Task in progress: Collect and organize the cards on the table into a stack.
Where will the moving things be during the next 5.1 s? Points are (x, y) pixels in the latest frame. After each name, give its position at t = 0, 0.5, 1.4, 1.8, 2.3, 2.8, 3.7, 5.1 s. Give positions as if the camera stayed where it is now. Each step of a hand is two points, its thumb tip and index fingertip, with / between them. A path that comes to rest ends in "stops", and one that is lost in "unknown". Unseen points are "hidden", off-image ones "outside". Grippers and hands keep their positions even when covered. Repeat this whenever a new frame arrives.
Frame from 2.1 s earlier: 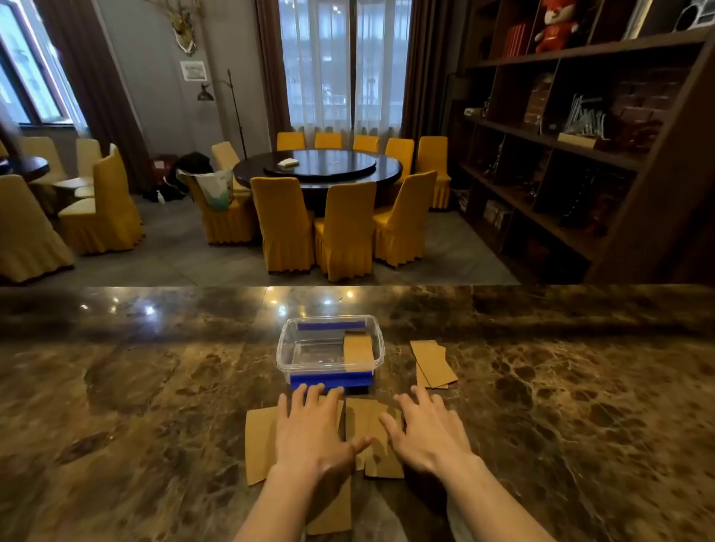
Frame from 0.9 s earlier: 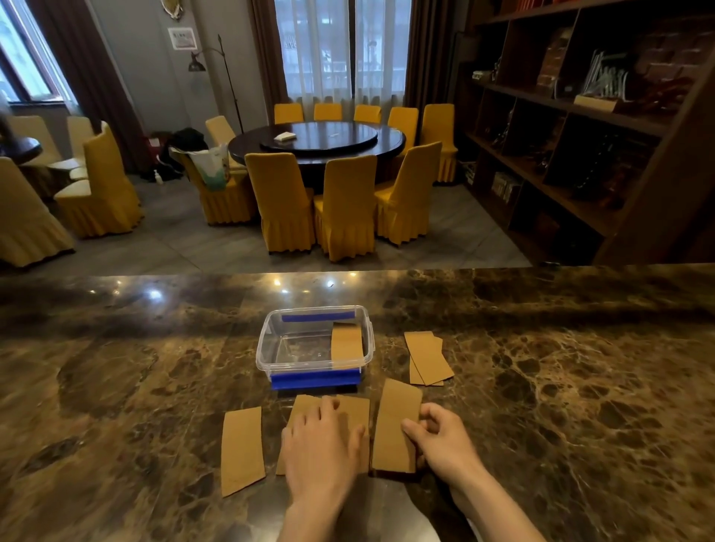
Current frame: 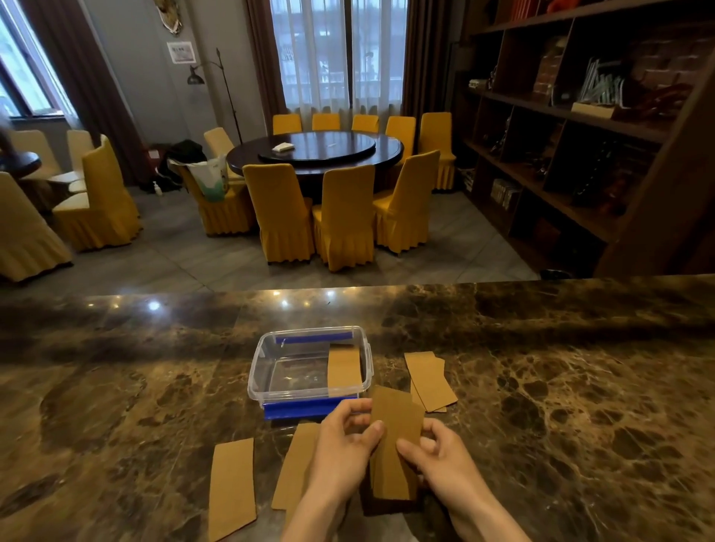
brown cardboard card (front of stack): (397, 449) (375, 463) (353, 454) (368, 469) (346, 491) (318, 485) (297, 462) (439, 361)
brown cardboard card: (295, 465) (307, 449) (328, 434) hidden hidden hidden hidden hidden
brown cardboard card: outside outside outside outside (298, 503) (285, 472) hidden hidden
brown cardboard card: (232, 487) (232, 487) (232, 487) (232, 487) (232, 487) (239, 457) (266, 453) hidden
small pile of brown cards: (430, 381) (430, 381) (430, 381) (430, 381) (430, 381) (430, 381) (430, 381) (411, 362)
left hand: (379, 421)/(373, 404) (331, 456)/(296, 418) (317, 424)/(318, 403) outside/(329, 464) (300, 470)/(297, 444) (246, 448)/(224, 427) (247, 441)/(247, 422) (432, 374)/(404, 357)
right hand: (399, 442)/(404, 428) (377, 450)/(380, 429) (357, 444)/(359, 420) (369, 454)/(367, 437) (347, 471)/(343, 452) (322, 469)/(316, 453) (302, 453)/(299, 434) (442, 370)/(455, 357)

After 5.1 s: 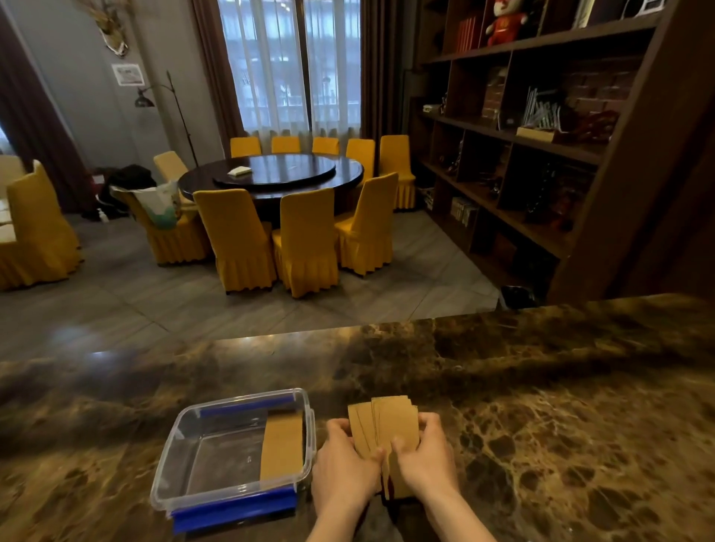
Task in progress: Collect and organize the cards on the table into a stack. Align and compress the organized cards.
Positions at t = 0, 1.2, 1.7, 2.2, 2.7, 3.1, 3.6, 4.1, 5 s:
brown cardboard card (front of stack): (391, 430) (384, 457) (378, 479) (378, 507) (388, 503) (388, 498) (385, 524) (367, 524) (342, 538)
left hand: (384, 445)/(353, 424) (384, 486)/(365, 443) (377, 492)/(366, 448) (370, 502)/(372, 476) (370, 468)/(389, 457) (364, 461)/(390, 465) outside/(383, 514) (351, 528)/(362, 481) (294, 495)/(311, 482)
right hand: (395, 438)/(410, 421) (395, 448)/(389, 452) (404, 473)/(389, 452) (400, 471)/(365, 485) (401, 462)/(366, 485) (401, 464)/(368, 493) (415, 477)/(382, 509) (384, 483)/(375, 495) (373, 492)/(362, 518)

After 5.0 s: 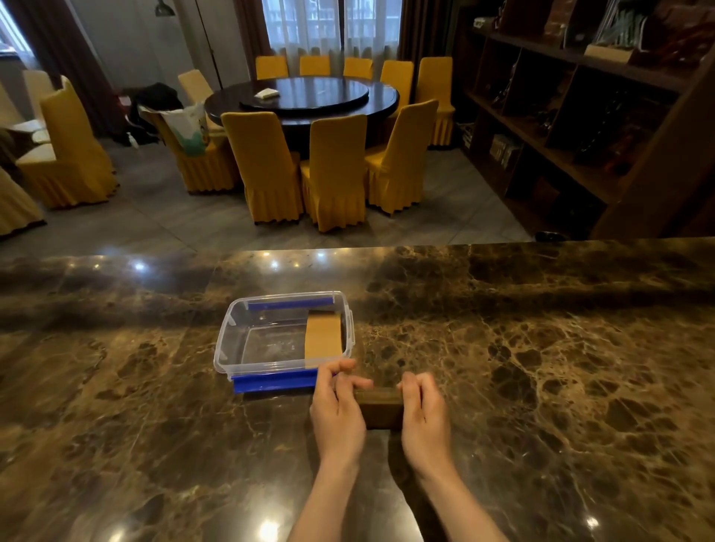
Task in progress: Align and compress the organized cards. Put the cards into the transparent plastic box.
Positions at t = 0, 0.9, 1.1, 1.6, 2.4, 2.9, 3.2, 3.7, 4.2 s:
brown cardboard card (front of stack): (380, 408) (362, 412) (362, 411) (370, 406) (313, 325) (281, 313) (282, 325) (287, 327) (291, 331)
left hand: (338, 372)/(354, 363) (324, 386)/(342, 384) (325, 385)/(342, 386) (368, 418)/(380, 381) (310, 325)/(299, 304) (271, 306)/(256, 290) (274, 317)/(259, 303) (276, 330)/(270, 319) (280, 325)/(280, 305)
right hand: (409, 377)/(399, 395) (393, 381)/(380, 396) (394, 381)/(382, 397) (395, 382)/(384, 402) (324, 331)/(339, 296) (292, 305)/(300, 285) (294, 318)/(300, 297) (292, 328)/(303, 308) (294, 329)/(305, 309)

